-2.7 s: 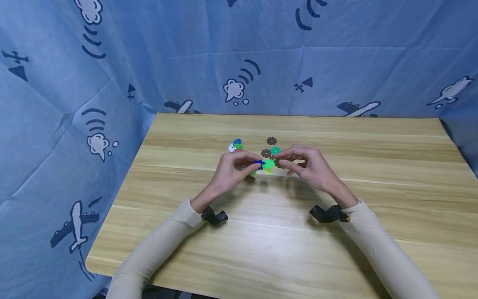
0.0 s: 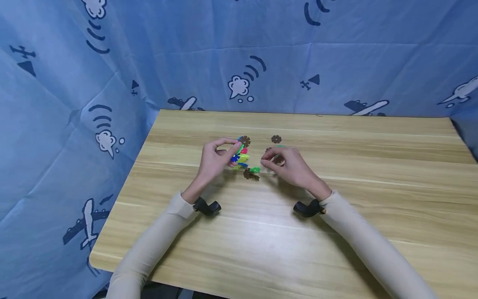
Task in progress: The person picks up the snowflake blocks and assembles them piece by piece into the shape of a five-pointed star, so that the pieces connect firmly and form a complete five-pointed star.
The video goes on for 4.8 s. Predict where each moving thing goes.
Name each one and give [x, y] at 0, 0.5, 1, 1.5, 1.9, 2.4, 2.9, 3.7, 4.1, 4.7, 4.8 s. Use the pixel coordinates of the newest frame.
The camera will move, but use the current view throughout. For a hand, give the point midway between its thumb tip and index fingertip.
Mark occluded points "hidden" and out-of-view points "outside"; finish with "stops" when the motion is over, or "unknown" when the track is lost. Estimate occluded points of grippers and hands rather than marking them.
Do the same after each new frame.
snowflake block assembly with dark blue end: [240, 152] [239, 154] [243, 157] [247, 160] [254, 164] [260, 168] [262, 170] [263, 170] [263, 170] stops
brown and green snowflake block cluster: [252, 174] [252, 172] [265, 173] [275, 153] [278, 149] [279, 152] stops
lime snowflake block: [243, 157] [244, 157] [248, 160] [252, 164] [256, 170] [261, 174] [263, 175] [265, 176] [265, 175] [270, 189] [270, 189]
left hand: [249, 144] [248, 146] [253, 150] [258, 154] [265, 158] [271, 162] stops
right hand: [270, 162] [259, 174] [271, 175] [280, 156] [283, 148] [285, 151] [285, 153] [285, 154] [284, 154] [284, 149] [284, 150]

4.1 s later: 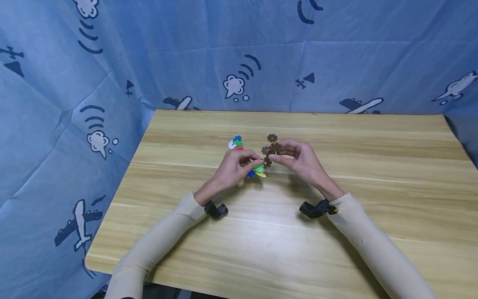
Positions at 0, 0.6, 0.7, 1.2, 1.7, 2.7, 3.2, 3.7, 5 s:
snowflake block assembly with dark blue end: [259, 169] [260, 165] [260, 165] [260, 163] [257, 163] [246, 160] [245, 160] [244, 160] [240, 160]
brown and green snowflake block cluster: [274, 153] [272, 151] [272, 152] [269, 154] [264, 155] hidden hidden hidden hidden
lime snowflake block: [261, 174] [266, 187] stops
brown snowflake block: hidden hidden hidden hidden hidden [275, 156] [274, 157] [274, 156] [262, 157]
left hand: [271, 163] [269, 162] [269, 161] [270, 157] [270, 158] [261, 152] [259, 150] [258, 152] [254, 149]
right hand: [280, 153] [280, 148] [280, 149] [278, 148] [275, 150] [288, 141] [286, 156] [284, 157] [272, 156]

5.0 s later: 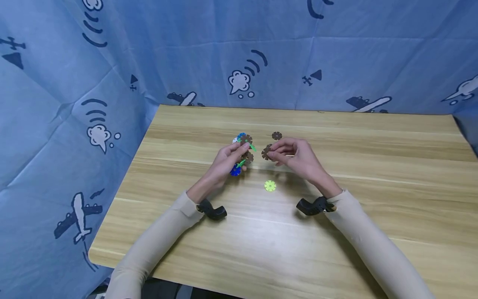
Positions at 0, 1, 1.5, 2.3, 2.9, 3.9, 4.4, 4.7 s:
snowflake block assembly with dark blue end: [244, 157] [253, 162] [254, 161] [256, 161] stops
left hand: [258, 147] [264, 149] [265, 149] [265, 149] [267, 147] [267, 154] [267, 149] [266, 146]
right hand: [277, 154] [277, 156] [278, 156] [277, 154] [279, 153] [280, 157] [279, 149] [278, 144]

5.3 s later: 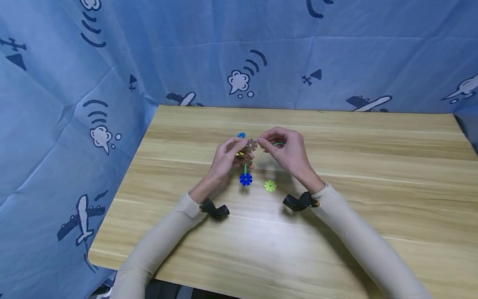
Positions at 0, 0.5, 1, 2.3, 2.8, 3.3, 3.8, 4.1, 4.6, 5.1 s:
snowflake block assembly with dark blue end: [246, 159] [230, 155] [227, 156] [238, 163] [242, 165] [244, 165] [246, 165] stops
lime and blue snowflake block cluster: hidden [241, 158] [241, 155] [271, 144] stops
left hand: [256, 142] [238, 137] [237, 139] [256, 155] [263, 160] [265, 160] [266, 158] stops
right hand: [267, 140] [256, 151] [249, 155] [274, 146] [276, 148] [277, 148] [278, 148] [279, 148] [277, 148] [275, 145]

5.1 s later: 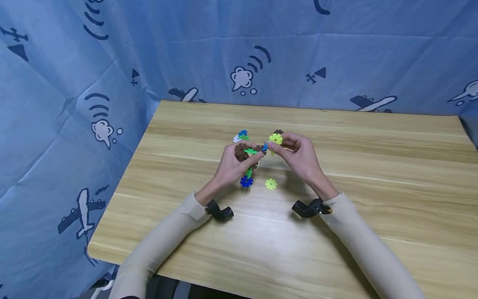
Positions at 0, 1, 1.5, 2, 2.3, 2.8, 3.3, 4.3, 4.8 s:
snowflake block assembly with dark blue end: [249, 159] [255, 157] [252, 158] [242, 156] [235, 156] [231, 153] [233, 155] [241, 156] [249, 156]
lime and blue snowflake block cluster: [273, 142] [267, 143] [262, 143] hidden hidden hidden hidden hidden hidden
left hand: [268, 152] [271, 152] [270, 149] [256, 144] [249, 139] [242, 137] [244, 139] [251, 141] [256, 140]
right hand: [277, 143] [281, 138] [274, 141] [272, 134] [261, 140] [263, 138] [282, 144] [274, 143] [272, 146]

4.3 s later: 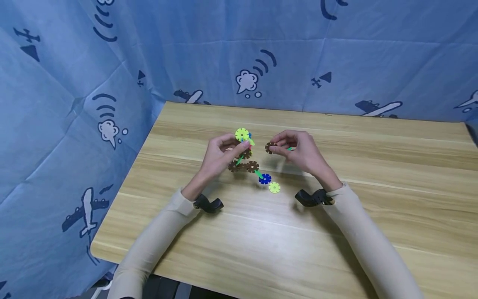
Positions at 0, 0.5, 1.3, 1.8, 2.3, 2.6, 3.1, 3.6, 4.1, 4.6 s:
snowflake block assembly with dark blue end: [245, 159] [253, 159] [256, 160] [257, 161] [258, 161] [256, 161] [257, 158] [250, 156] [239, 154] [234, 152]
brown snowflake block: [270, 148] [267, 149] [266, 150] [266, 152] [267, 152] [267, 152] [265, 148] [261, 144] [250, 144] [243, 143]
left hand: [256, 143] [260, 143] [264, 147] [265, 150] [267, 150] [266, 150] [264, 145] [261, 143] [250, 141] [244, 142]
right hand: [279, 146] [276, 149] [275, 151] [275, 153] [277, 154] [276, 154] [275, 147] [272, 143] [264, 136] [255, 145]

